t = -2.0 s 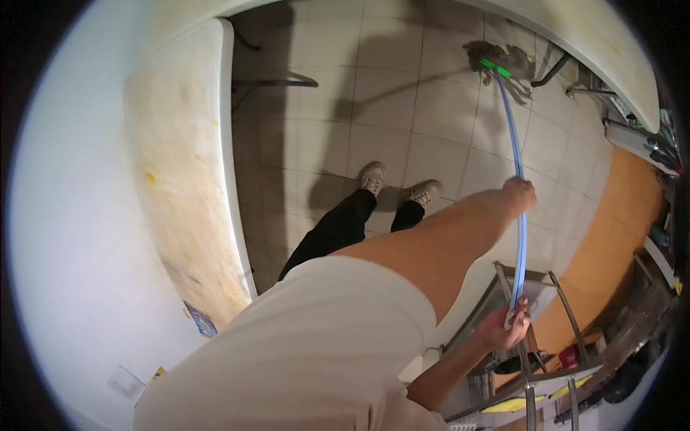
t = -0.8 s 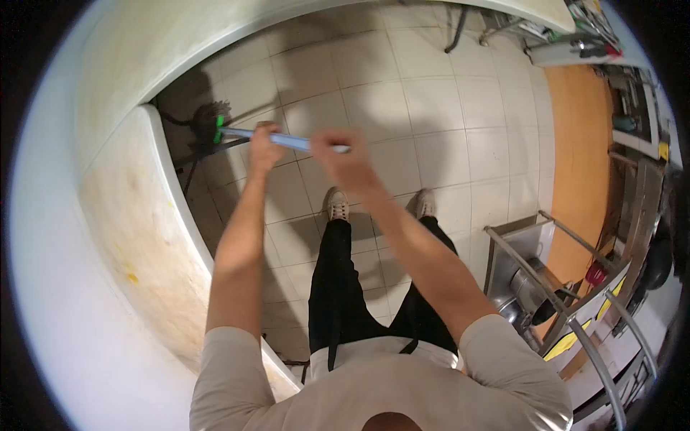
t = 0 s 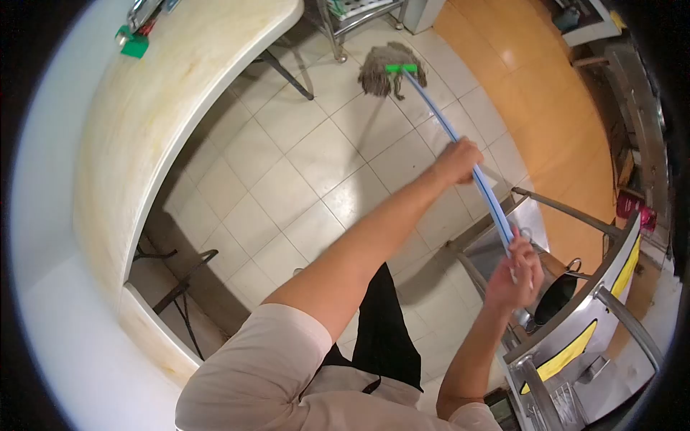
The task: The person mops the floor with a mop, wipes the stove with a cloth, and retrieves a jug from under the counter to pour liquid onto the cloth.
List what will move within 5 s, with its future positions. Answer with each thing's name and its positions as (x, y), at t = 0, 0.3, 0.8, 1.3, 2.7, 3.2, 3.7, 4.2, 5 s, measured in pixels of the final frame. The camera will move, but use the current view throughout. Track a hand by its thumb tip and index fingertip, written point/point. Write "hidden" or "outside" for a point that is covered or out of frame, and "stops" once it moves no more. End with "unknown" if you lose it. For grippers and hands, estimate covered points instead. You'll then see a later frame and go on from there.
string mop with blue handle and green clamp: (441, 119) (424, 70) (432, 80) (437, 134) (334, 48) (429, 111) (497, 132) (392, 227) (242, 318)
left hand: (469, 172)/(469, 168) (439, 111)/(442, 102) (435, 114)/(445, 101) (482, 207)/(484, 201) (346, 219)/(339, 186) (427, 178)/(428, 137) (496, 169)/(496, 167) (441, 250)/(443, 244) (282, 297)/(280, 298)
right hand: (521, 261)/(516, 272) (493, 163)/(487, 172) (491, 160)/(483, 153) (568, 286)/(561, 294) (350, 74)/(350, 82) (516, 234)/(514, 245) (526, 248)/(518, 253) (494, 352)/(493, 353) (310, 348)/(317, 349)

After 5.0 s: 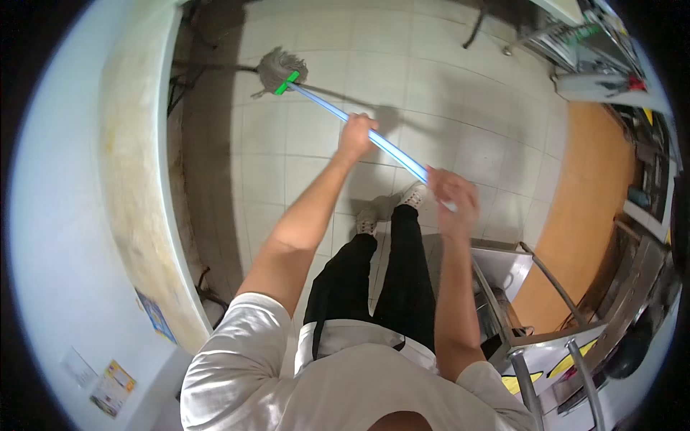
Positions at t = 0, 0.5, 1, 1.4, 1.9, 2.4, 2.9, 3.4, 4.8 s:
string mop with blue handle and green clamp: (334, 110) (577, 209) (522, 166) (265, 121) (196, 142) (239, 127) (529, 225) (548, 234) (253, 207)
left hand: (373, 136)/(371, 135) (567, 253)/(568, 250) (535, 238)/(535, 233) (339, 170)/(331, 167) (207, 142)/(206, 141) (291, 143)/(285, 143) (527, 283)/(532, 275) (530, 270)/(533, 266) (296, 213)/(295, 209)
right hand: (451, 187)/(445, 197) (599, 326)/(592, 329) (581, 340)/(570, 343) (351, 254)/(358, 261) (208, 151)/(209, 160) (337, 149)/(332, 157) (562, 390)/(575, 377) (538, 339)/(532, 337) (311, 266)/(312, 263)

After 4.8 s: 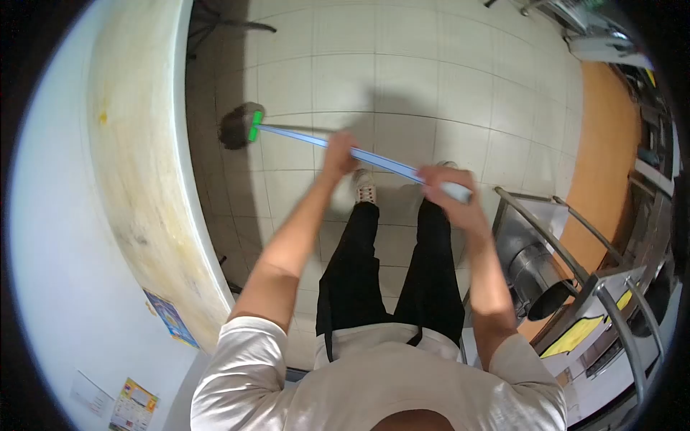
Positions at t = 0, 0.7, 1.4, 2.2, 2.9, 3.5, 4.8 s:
string mop with blue handle and green clamp: (313, 140) (611, 203) (487, 137) (246, 135) (608, 199) (606, 198) (244, 215)
left hand: (354, 157)/(354, 152) (591, 236)/(594, 234) (517, 203)/(516, 195) (271, 143)/(270, 139) (582, 238)/(587, 232) (581, 220)/(583, 217) (269, 211)/(267, 211)
right hand: (428, 191)/(429, 188) (623, 279)/(623, 284) (605, 304)/(603, 305) (308, 161)/(311, 157) (636, 310)/(630, 320) (608, 256)/(603, 263) (292, 257)/(291, 250)

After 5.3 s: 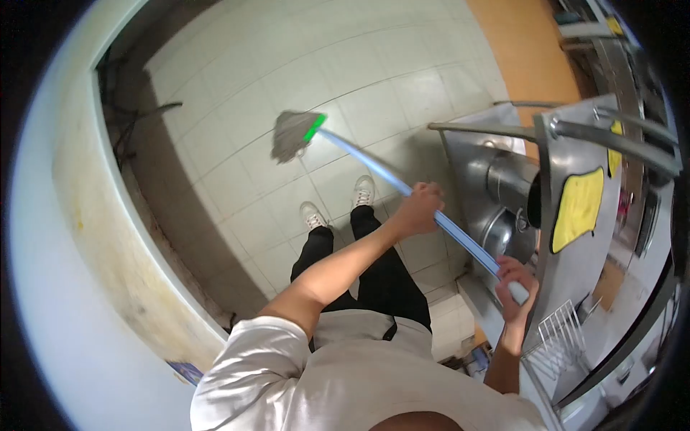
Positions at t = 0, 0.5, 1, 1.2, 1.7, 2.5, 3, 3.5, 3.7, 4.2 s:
string mop with blue handle and green clamp: (383, 172) (485, 112) (472, 113) (441, 145) (300, 237) (438, 238) (272, 335) (269, 319) (328, 310) (447, 286)
left hand: (434, 221)/(437, 214) (464, 148)/(472, 143) (463, 166)/(469, 161) (453, 215)/(457, 209) (345, 245)/(341, 246) (459, 268)/(461, 264) (311, 313)/(308, 315) (287, 299)/(285, 299) (363, 297)/(361, 296) (468, 307)/(469, 300)
right hand: (499, 285)/(502, 283) (455, 166)/(458, 178) (471, 184)/(474, 204) (492, 282)/(500, 296) (382, 326)/(403, 317) (473, 353)/(471, 353) (337, 391)/(344, 387) (319, 334)/(320, 335) (409, 345)/(406, 343) (485, 367)/(482, 368)

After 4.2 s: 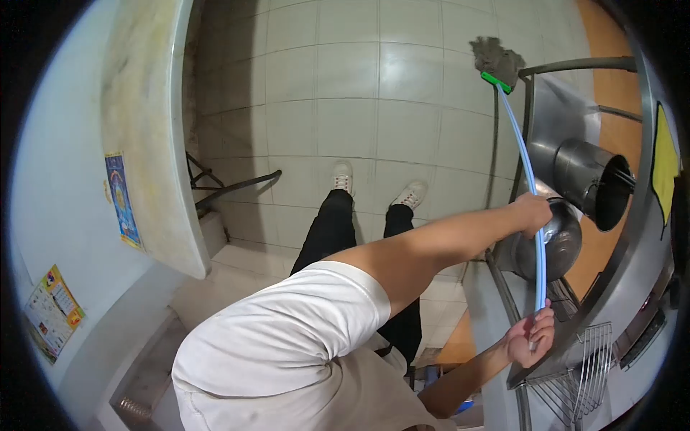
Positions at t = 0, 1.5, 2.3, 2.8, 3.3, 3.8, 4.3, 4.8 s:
string mop with blue handle and green clamp: (526, 162) (344, 112) (520, 169) (247, 127) (210, 154) (372, 141) (534, 206) (399, 97)
left hand: (528, 236)/(532, 226) (400, 146)/(397, 142) (531, 241)/(534, 234) (325, 156)/(318, 153) (230, 148)/(228, 151) (429, 192)/(434, 186) (527, 276)/(532, 271) (452, 168)/(454, 161)
right hand: (544, 338)/(534, 341) (507, 207)/(498, 219) (565, 354)/(559, 356) (288, 251)/(318, 248) (219, 178)/(220, 177) (521, 305)/(509, 305) (539, 383)/(535, 380) (477, 335)/(480, 325)

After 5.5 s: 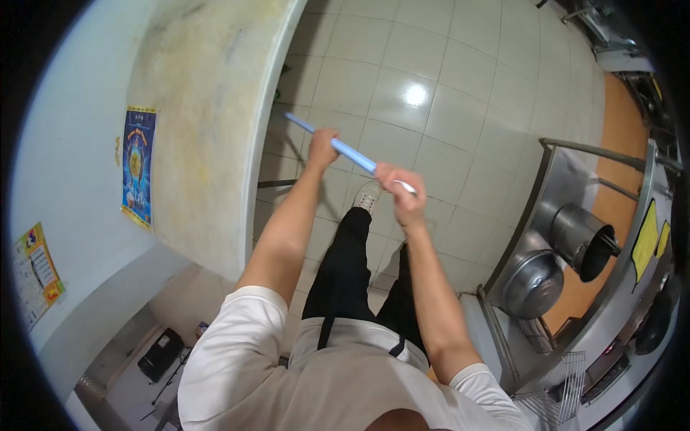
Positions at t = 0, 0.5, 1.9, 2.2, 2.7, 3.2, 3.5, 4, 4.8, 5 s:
string mop with blue handle and green clamp: (308, 127) (541, 264) (272, 211) (337, 219) (508, 313) (506, 300) (439, 260) (271, 208) (449, 295) (496, 327)
left hand: (341, 143)/(337, 143) (534, 295)/(541, 291) (299, 207)/(295, 208) (358, 221)/(357, 219) (498, 337)/(502, 337) (500, 335)/(503, 331) (462, 294)/(462, 290) (296, 195)/(295, 194) (468, 306)/(471, 305) (495, 345)/(499, 345)
right hand: (392, 185)/(391, 185) (570, 377)/(565, 377) (327, 268)/(333, 269) (416, 290)/(407, 285) (506, 413)/(502, 412) (505, 409)/(501, 410) (490, 393)/(490, 391) (333, 231)/(339, 235) (509, 393)/(504, 394) (508, 420)/(503, 422)

